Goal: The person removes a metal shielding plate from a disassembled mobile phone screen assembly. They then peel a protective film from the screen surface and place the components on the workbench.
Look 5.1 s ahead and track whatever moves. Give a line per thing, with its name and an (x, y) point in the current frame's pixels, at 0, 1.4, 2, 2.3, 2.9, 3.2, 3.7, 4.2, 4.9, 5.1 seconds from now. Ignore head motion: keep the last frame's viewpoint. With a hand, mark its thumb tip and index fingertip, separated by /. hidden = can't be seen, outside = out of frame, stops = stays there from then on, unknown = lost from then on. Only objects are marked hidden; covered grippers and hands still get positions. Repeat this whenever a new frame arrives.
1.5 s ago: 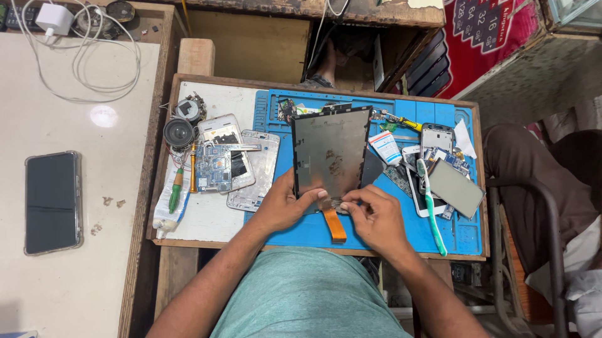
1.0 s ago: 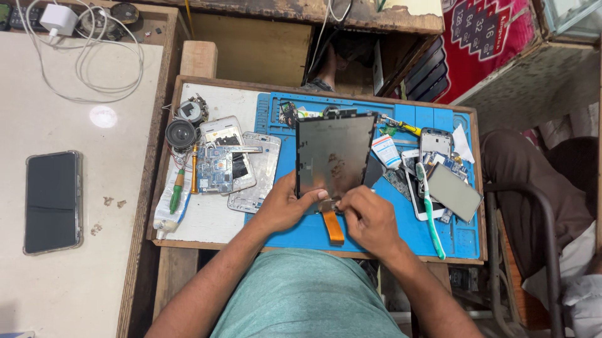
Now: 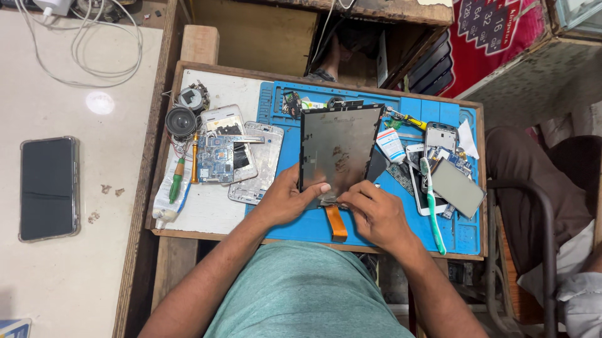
metal-backed display panel with orange flex cable: (339, 153) (340, 150) (313, 146) (294, 143) (285, 147) (265, 156) (280, 168) (290, 170) stops
thin metal pry tool: (339, 200) (353, 199) (373, 197) (371, 202) (383, 203) (377, 205) (367, 207) (346, 202) (343, 199) (342, 197)
left hand: (327, 187)/(324, 177) (326, 186)/(323, 170) (312, 169)/(310, 150) (309, 173)/(305, 160) (306, 176)/(305, 171) (317, 165)/(314, 163) (299, 193)/(293, 196) (309, 195)/(305, 192) stops
right hand: (346, 203)/(341, 198) (363, 200)/(360, 194) (378, 200)/(378, 195) (373, 202)/(371, 195) (384, 206)/(382, 197) (364, 218)/(364, 204) (365, 216)/(368, 210) (347, 212)/(350, 207) stops

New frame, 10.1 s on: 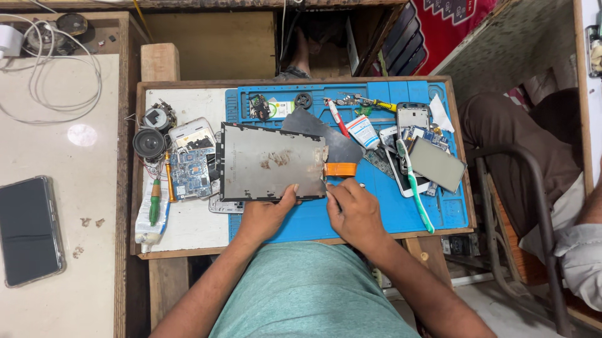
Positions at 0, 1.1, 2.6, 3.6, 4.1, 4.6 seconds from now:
right hand: (329, 197)/(327, 188) (327, 193)/(326, 185) (324, 186)/(328, 184) (326, 195)/(328, 189) (333, 214)/(323, 191) (327, 210)/(322, 193)

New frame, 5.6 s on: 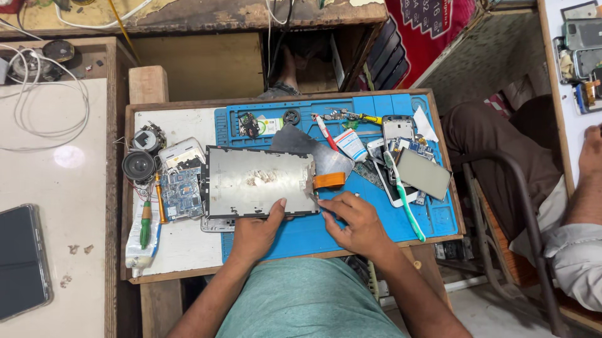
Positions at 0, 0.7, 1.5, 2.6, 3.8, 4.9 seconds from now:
right hand: (324, 215)/(321, 203) (335, 212)/(330, 204) (316, 222)/(318, 210) (311, 214)/(314, 203) (321, 212)/(324, 205) (314, 211)/(315, 200)

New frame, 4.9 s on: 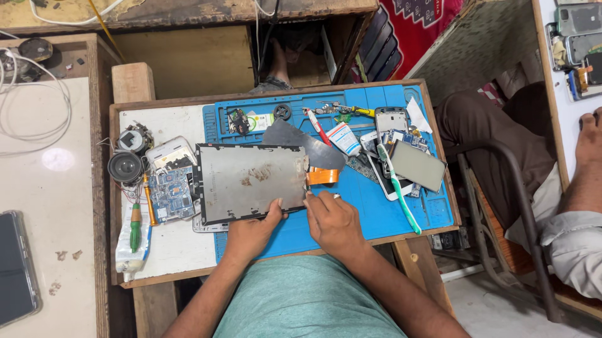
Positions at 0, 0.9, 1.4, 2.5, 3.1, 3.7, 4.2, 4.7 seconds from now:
thin metal pry tool: (307, 191) (312, 198) (308, 190) (309, 191) (308, 190) (310, 192) (315, 192) (337, 207)
right hand: (307, 206)/(307, 195) (313, 213)/(316, 202) (306, 209)/(308, 197) (308, 210)/(310, 196) (309, 206)/(308, 197) (311, 207)/(313, 201) (312, 201)/(321, 205) (330, 206)/(334, 203)

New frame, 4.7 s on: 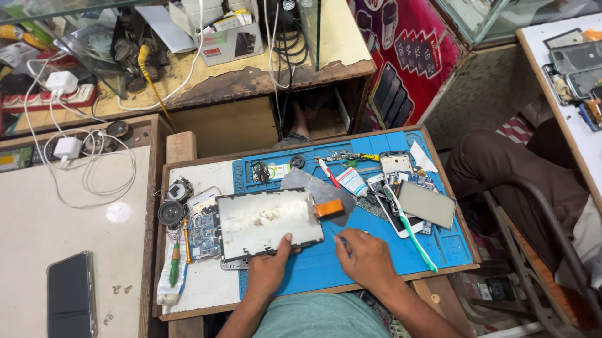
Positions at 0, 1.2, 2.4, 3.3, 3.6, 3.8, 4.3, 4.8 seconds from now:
metal-backed display panel with orange flex cable: (268, 223) (276, 221) (273, 225) (292, 237) (284, 229) (281, 223) (277, 221) (274, 222)
left hand: (290, 237)/(293, 239) (297, 245)/(297, 240) (296, 246)/(296, 246) (308, 255)/(307, 250) (304, 252)/(304, 247) (299, 249)/(301, 246) (290, 242)/(293, 237) (284, 242)/(287, 234)
right hand: (336, 240)/(340, 238) (317, 220)/(327, 222) (334, 221)/(331, 220) (336, 220)/(344, 223) (339, 218)/(350, 223) (344, 218)/(350, 218) (340, 217)/(343, 218) (342, 219)/(342, 216)

